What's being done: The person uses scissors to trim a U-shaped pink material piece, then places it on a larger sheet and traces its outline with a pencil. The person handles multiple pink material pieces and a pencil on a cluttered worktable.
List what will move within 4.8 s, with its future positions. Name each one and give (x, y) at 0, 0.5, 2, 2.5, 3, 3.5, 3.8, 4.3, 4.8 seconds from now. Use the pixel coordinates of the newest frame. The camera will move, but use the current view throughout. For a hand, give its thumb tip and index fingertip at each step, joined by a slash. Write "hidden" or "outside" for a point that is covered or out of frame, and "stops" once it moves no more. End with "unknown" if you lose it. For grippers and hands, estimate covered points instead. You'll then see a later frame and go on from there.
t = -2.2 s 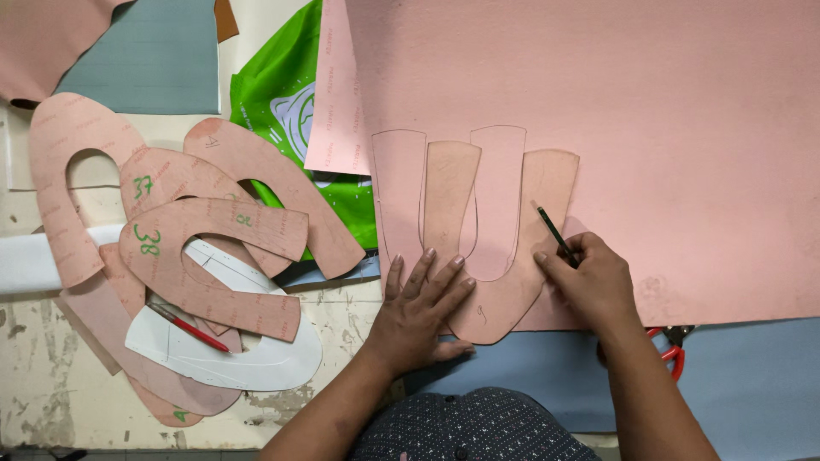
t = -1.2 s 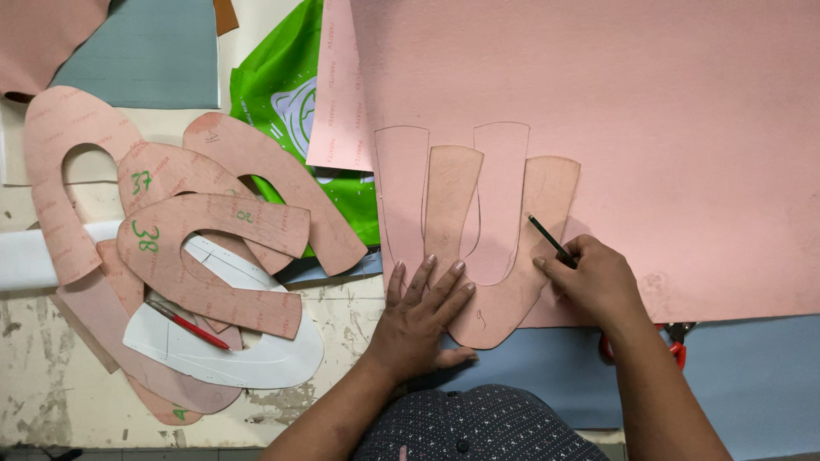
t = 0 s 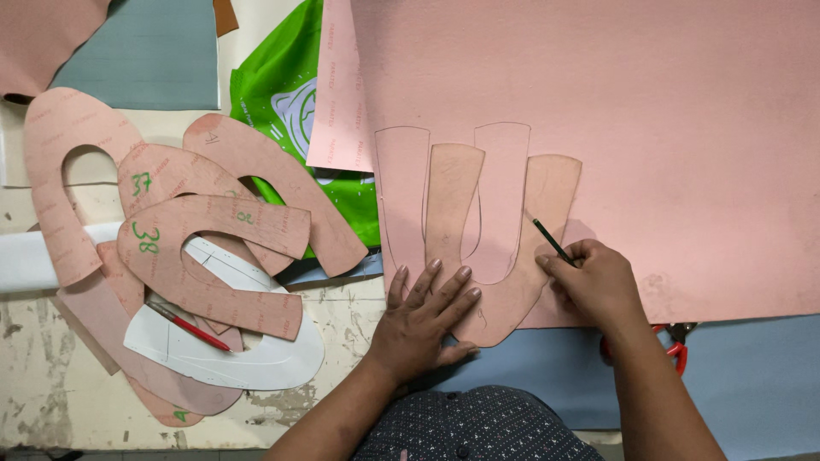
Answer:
U-shaped pink pattern template: (497, 300) (464, 293) (460, 285) (433, 263) (497, 292) (505, 295) (501, 296) stops
dark green pencil: (552, 242) (546, 244) (527, 260) (597, 225) (552, 205) (553, 156) (554, 155) (568, 155) (576, 156)
left hand: (474, 351)/(476, 291) (450, 343)/(444, 287) (450, 331)/(440, 273) (449, 281)/(437, 230) (505, 316)/(509, 259) (501, 354)/(508, 303) (495, 348)/(491, 304) (476, 343)/(476, 305) (479, 345)/(479, 309)
right hand: (541, 258)/(557, 271) (539, 262)/(540, 249) (527, 272)/(526, 242) (596, 207)/(556, 215) (536, 237)/(552, 180) (530, 203)/(557, 135) (533, 203)/(557, 148) (546, 200)/(571, 161) (555, 194)/(572, 163)

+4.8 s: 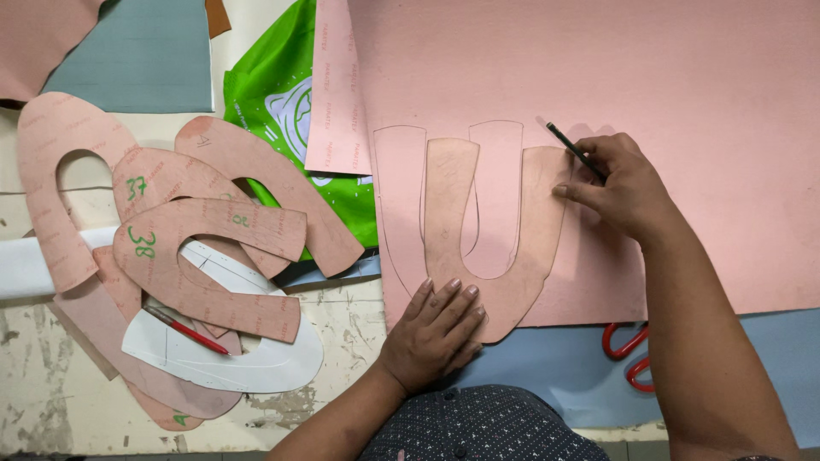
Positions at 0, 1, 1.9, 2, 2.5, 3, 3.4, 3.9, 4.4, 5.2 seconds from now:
dark green pencil: (575, 151) (578, 152) (578, 153) (579, 153) (573, 156) (595, 170) (582, 175) (572, 185) (567, 187) (558, 205)
right hand: (554, 190)/(571, 158) (558, 186)/(573, 160) (556, 186)/(569, 160) (557, 186)/(571, 161) (559, 188)/(573, 156) (561, 174)/(548, 173) (537, 178)/(536, 169) (533, 192)/(535, 184) (527, 198)/(532, 190) (522, 226)/(526, 220)

